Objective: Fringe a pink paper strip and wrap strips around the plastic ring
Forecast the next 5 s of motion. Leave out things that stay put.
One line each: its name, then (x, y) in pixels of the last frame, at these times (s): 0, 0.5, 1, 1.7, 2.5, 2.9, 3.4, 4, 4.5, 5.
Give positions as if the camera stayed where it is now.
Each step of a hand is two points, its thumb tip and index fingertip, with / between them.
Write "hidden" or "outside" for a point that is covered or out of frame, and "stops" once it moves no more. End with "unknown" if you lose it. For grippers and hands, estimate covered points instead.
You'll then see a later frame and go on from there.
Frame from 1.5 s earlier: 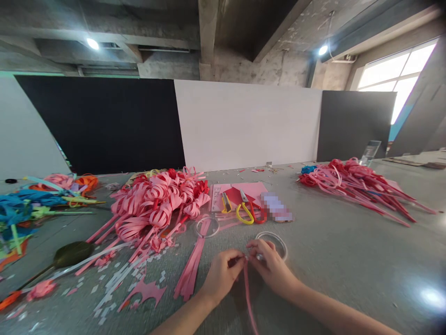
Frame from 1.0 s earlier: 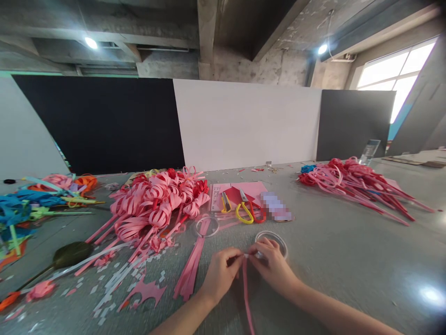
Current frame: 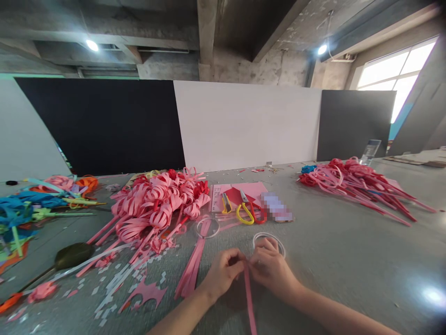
pink paper strip: (249, 297) (243, 293) (243, 294) (244, 295) (235, 293) (242, 287) (242, 283) (244, 284) (254, 289) (252, 287)
left hand: (246, 263)/(245, 269) (239, 250)/(237, 258) (240, 251)/(239, 259) (240, 251)/(238, 260) (235, 249)/(231, 258) (239, 248)/(236, 257) (241, 247)/(239, 258) (241, 248)/(238, 259) (244, 249)/(243, 261) (241, 246)/(244, 253)
right hand: (254, 264)/(253, 271) (256, 259)/(248, 255) (263, 256)/(243, 240) (265, 258)/(253, 235) (260, 258)/(260, 260) (258, 253)/(255, 252) (263, 253)/(256, 250) (258, 253)/(258, 255) (250, 265)/(248, 273) (251, 258)/(252, 270)

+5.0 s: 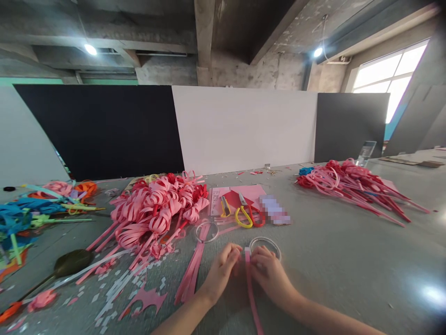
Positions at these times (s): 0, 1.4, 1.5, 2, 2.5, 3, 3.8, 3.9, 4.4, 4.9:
pink paper strip: (250, 291) (245, 235) (246, 235) (257, 229) (257, 224) (256, 224) (255, 228) (255, 228) (253, 227) (253, 224)
left hand: (240, 251)/(242, 258) (239, 261)/(248, 254) (239, 264)/(249, 254) (241, 246)/(251, 234) (241, 237)/(247, 234) (240, 238)/(245, 235) (243, 238)/(243, 227) (242, 238)/(242, 229) (239, 235)/(240, 232) (240, 237)/(247, 232)
right hand: (250, 262)/(251, 274) (270, 232)/(264, 235) (270, 232)/(264, 235) (266, 234)/(261, 236) (266, 233)/(261, 237) (266, 233)/(259, 235) (266, 233)/(262, 239) (266, 233)/(262, 238) (265, 235)/(258, 236) (265, 235)/(257, 236)

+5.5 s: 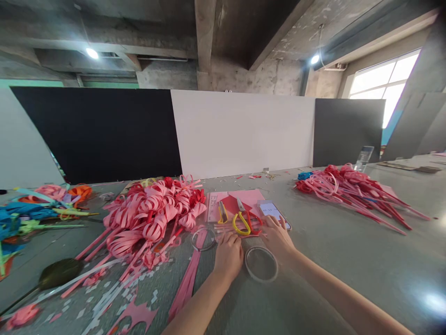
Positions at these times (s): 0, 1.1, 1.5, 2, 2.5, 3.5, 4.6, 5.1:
pink paper strip: (244, 234) (231, 237) stops
left hand: (239, 246)/(244, 242) (237, 245)/(239, 237) (238, 244)/(237, 236) (243, 250)/(246, 249) (214, 242)/(208, 243) unknown
right hand: (262, 233)/(259, 234) (260, 230)/(254, 232) (260, 228)/(254, 224) (258, 249)/(255, 251) (263, 286)/(259, 278) (262, 285)/(258, 279) (216, 259)/(211, 261) (193, 259)/(193, 261)

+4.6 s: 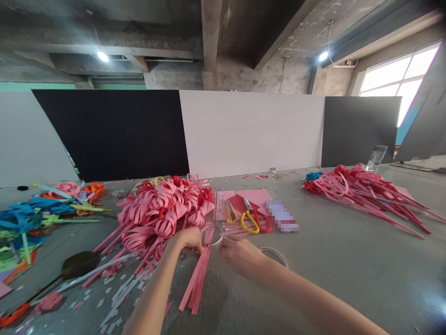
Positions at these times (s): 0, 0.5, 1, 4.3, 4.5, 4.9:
pink paper strip: hidden (195, 271) (196, 272) (244, 293) (253, 292) (248, 292)
left hand: (204, 249)/(202, 247) (199, 245)/(197, 243) (201, 247)/(199, 245) (205, 228)/(202, 227) unknown
right hand: (226, 256)/(221, 257) (203, 255)/(203, 257) (201, 254)/(202, 257) (250, 307)/(242, 310) (252, 284)/(252, 286) (247, 289)/(256, 286)

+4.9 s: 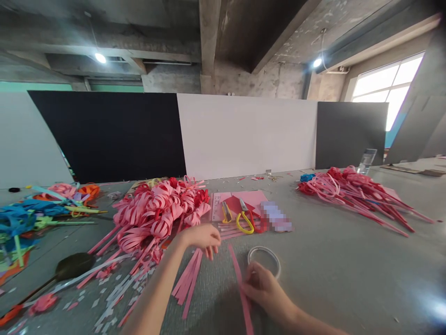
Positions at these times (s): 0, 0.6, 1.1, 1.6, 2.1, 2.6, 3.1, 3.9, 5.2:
white tape roll: (264, 263) (264, 263) (264, 263) (262, 256) (258, 255) (258, 254) (263, 252) stops
pink paper strip: (242, 289) (243, 293) (239, 291) (238, 297) (245, 299) (245, 300) (245, 302) (243, 304) (242, 305)
left hand: (222, 246)/(219, 247) (243, 264)/(248, 260) (234, 245)/(236, 251) (239, 252)/(234, 259) (245, 260)/(241, 244) (247, 267)/(249, 252) (249, 266)/(246, 267) (251, 269)/(249, 275) (246, 268)/(249, 275)
right hand: (240, 286)/(249, 283) (243, 284)/(249, 282) (251, 283)/(251, 279) (264, 271)/(260, 270) (256, 267)/(254, 271) (254, 266)/(254, 270) (256, 263)/(251, 260) (256, 265)/(253, 269) (255, 269)/(252, 273)

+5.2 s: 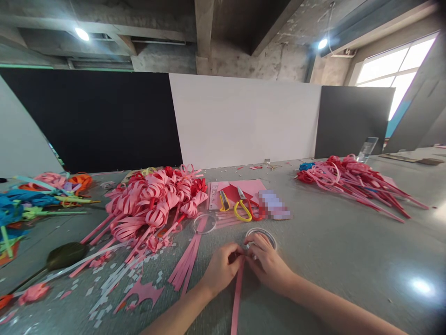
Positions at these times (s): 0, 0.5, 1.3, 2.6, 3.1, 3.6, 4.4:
pink paper strip: (238, 291) (237, 290) (242, 293) (230, 281) (254, 270) (251, 277) (241, 290)
left hand: (243, 255)/(246, 262) (241, 252)/(242, 258) (243, 256)/(244, 263) (231, 233)/(238, 247) (257, 303)/(268, 293) (239, 254)/(239, 247) (245, 252)/(246, 257)
right hand: (251, 256)/(248, 260) (253, 255)/(241, 242) (254, 259)/(250, 264) (252, 246)/(255, 249) (251, 246)/(253, 252) (247, 254)/(254, 250) (252, 247)/(245, 247)

